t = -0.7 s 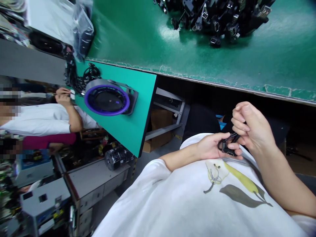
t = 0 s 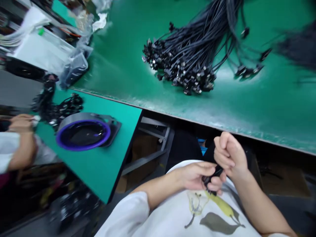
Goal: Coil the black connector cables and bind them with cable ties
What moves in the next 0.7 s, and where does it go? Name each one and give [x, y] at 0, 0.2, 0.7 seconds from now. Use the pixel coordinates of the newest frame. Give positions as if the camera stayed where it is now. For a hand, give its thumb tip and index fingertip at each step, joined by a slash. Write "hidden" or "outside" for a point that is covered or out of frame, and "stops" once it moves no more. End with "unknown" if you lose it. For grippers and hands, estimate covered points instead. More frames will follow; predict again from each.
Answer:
coiled black connector cable: [212, 179] [220, 175] [222, 156]
left hand: [215, 168]/[224, 180] [222, 165]/[228, 178] [220, 153]/[226, 162]
right hand: [230, 141]/[224, 146] [230, 152]/[226, 155] outside

